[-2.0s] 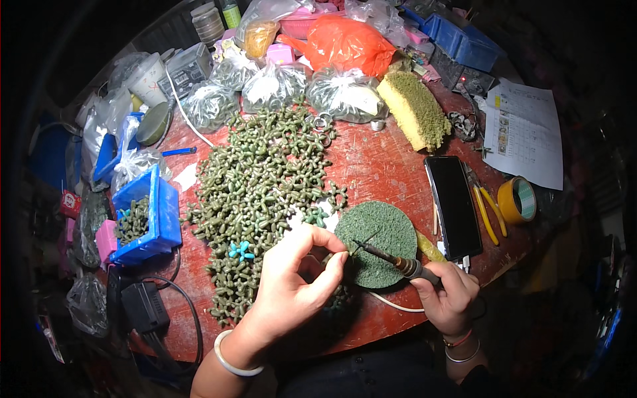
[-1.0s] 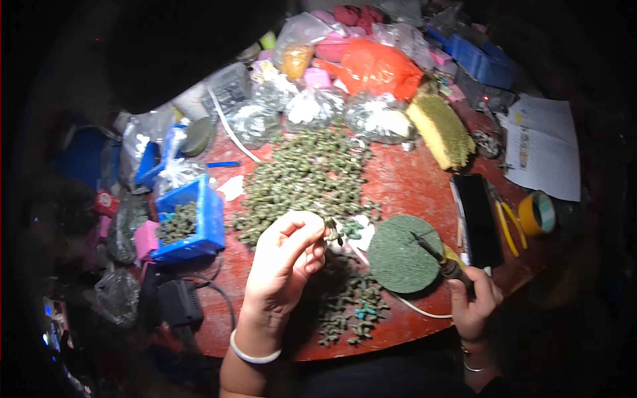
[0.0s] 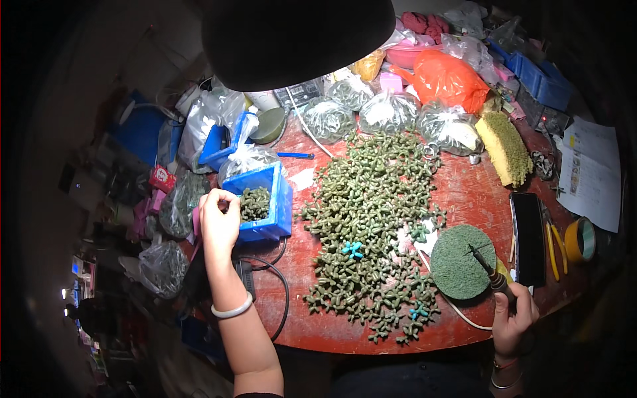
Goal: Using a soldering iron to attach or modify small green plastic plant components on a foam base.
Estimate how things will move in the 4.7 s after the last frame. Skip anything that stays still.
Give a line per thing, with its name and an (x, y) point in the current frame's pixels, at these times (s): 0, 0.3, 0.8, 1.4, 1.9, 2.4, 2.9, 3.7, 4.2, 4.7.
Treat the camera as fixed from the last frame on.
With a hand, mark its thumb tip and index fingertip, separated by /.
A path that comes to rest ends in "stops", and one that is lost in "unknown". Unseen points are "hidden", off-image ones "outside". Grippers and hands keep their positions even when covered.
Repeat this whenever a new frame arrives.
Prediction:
soldering iron: (496, 280) (497, 280) (493, 279) (489, 279) (493, 278) (482, 284) (491, 282) (480, 286) stops
small green plastic branched piece: hidden hidden hidden hidden (417, 257) (423, 264) (423, 254) (426, 266) stops
left hand: (234, 199)/(229, 201) (220, 195)/(218, 198) (377, 231)/(370, 223) (382, 239)/(387, 236) (410, 261)/(416, 236) (423, 270)/(429, 257) (414, 257)/(417, 240) (424, 274)/(432, 259) unknown
right hand: (496, 293)/(509, 289) (498, 293)/(510, 288) (492, 292)/(507, 289) (491, 293)/(507, 288) (498, 292)/(511, 290) (481, 298)/(497, 291) (488, 295)/(503, 288) unknown

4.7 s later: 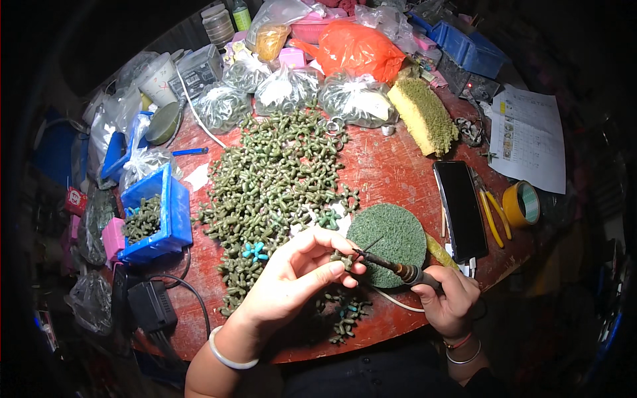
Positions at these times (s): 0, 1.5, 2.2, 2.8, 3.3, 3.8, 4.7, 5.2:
soldering iron: (407, 272) (433, 256) (403, 267) (394, 267) (394, 267) (400, 258) (393, 256) (393, 257)
small green plastic branched piece: (343, 259) (334, 257) (326, 249) (329, 251) (327, 251) (324, 243) stops
left hand: (343, 269)/(347, 250) (325, 258)/(327, 242) (315, 245)/(321, 236) (318, 248)/(324, 238) (314, 245)/(321, 238) (307, 245)/(318, 237) stops
right hand: (410, 285)/(427, 275) (439, 273)/(457, 263) (407, 281)/(422, 269) (402, 284)/(420, 269) (402, 284)/(419, 270) (402, 276)/(422, 260) (398, 273)/(418, 260) (398, 273)/(416, 261)

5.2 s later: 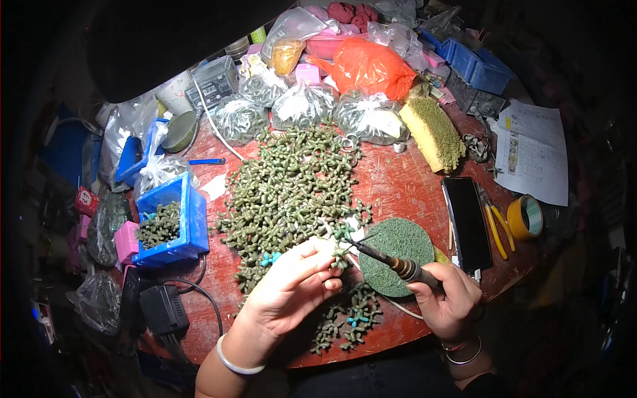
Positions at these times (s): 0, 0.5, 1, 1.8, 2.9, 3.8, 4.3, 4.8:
soldering iron: (404, 268) (404, 268) (423, 262) (419, 263) (416, 263) (413, 262) (428, 259) (435, 271)
small green plastic branched piece: (339, 256) (339, 256) (272, 234) hidden hidden hidden hidden hidden
left hand: (326, 257)/(335, 251) (325, 257)/(335, 249) (248, 232)/(255, 214) (154, 211)/(149, 216) (301, 228)/(290, 206) (302, 224)/(291, 212) (341, 254)/(339, 239) (344, 259)/(354, 237)
right hand: (409, 283)/(426, 272) (409, 284)/(427, 272) (422, 278)/(439, 266) (421, 281)/(436, 268) (418, 279)/(436, 266) (416, 279)/(433, 267) (436, 274)/(450, 265) (442, 287)/(456, 275)

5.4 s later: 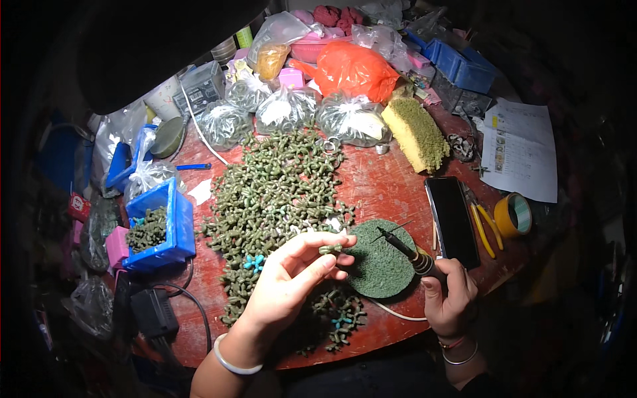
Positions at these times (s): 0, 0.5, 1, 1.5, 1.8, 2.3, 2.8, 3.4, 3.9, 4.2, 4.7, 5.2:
soldering iron: (420, 262) (414, 265) (406, 271) (398, 276) (413, 258) (415, 257) (409, 271) (403, 273) (400, 274) (401, 275) (416, 265) (424, 258)
small green plastic branched piece: (331, 250) (329, 252) (329, 255) (333, 267) (332, 265) (332, 253) (341, 261) stops
left hand: (330, 258)/(342, 240) (327, 259)/(336, 244) (318, 256)/(327, 241) (328, 251)/(335, 254) (326, 251)/(335, 247) (325, 259)/(338, 240) (341, 270)/(348, 248) (343, 271)/(350, 249) unknown
right hand: (416, 278)/(433, 266) (413, 279)/(429, 268) (409, 285)/(425, 272) (402, 289)/(418, 276) (415, 274)/(430, 265) (422, 272)/(437, 262) (413, 281)/(428, 273) (405, 286)/(420, 277) (404, 286)/(420, 277) (404, 287)/(421, 278) (417, 279)/(433, 267) (431, 271)/(443, 261)

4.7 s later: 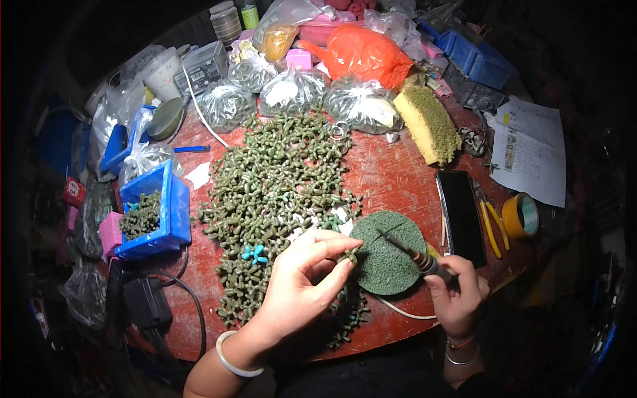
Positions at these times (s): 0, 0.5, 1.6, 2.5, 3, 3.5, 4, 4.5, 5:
soldering iron: (424, 262) (432, 254) (411, 271) (413, 270) (423, 268) stops
small green plastic branched piece: (349, 256) (349, 255) (355, 255) (354, 256) (353, 258) (241, 214) (252, 211) (249, 209) (242, 211)
left hand: (346, 265)/(357, 243) (350, 266)/(356, 243) (349, 267)/(357, 245) (348, 267)/(354, 249) (348, 267)/(357, 249) (252, 209)/(252, 205) (264, 209)/(267, 206) (269, 209)/(273, 205) (270, 210)/(255, 209)
right hand: (424, 276)/(442, 265) (438, 268)/(451, 259) (415, 284)/(431, 271) (415, 283)/(433, 269) (420, 282)/(439, 266) stops

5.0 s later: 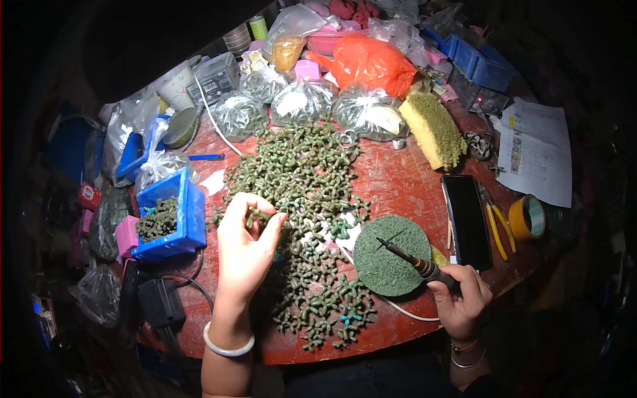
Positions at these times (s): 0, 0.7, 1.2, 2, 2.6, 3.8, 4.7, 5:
soldering iron: (427, 269) (434, 260) (432, 259) (439, 263) (408, 279) (408, 278) (415, 278) (417, 277)
small green plastic branched piece: (256, 216) (284, 245) (245, 220) (309, 248) (313, 252) hidden (223, 212) (227, 215)
small green plastic branched piece: hidden hidden hidden (342, 260) (348, 263) hidden (254, 215) hidden
left hand: (282, 215)/(269, 214) (330, 254)/(299, 253) (279, 214)/(261, 214) (336, 249)/(335, 248) (343, 252)/(336, 257) unknown
right hand: (427, 283)/(444, 269) (441, 275)/(455, 267) (438, 273)/(452, 266) (442, 282)/(458, 273) (411, 292)/(429, 279) (410, 290)/(430, 277) unknown

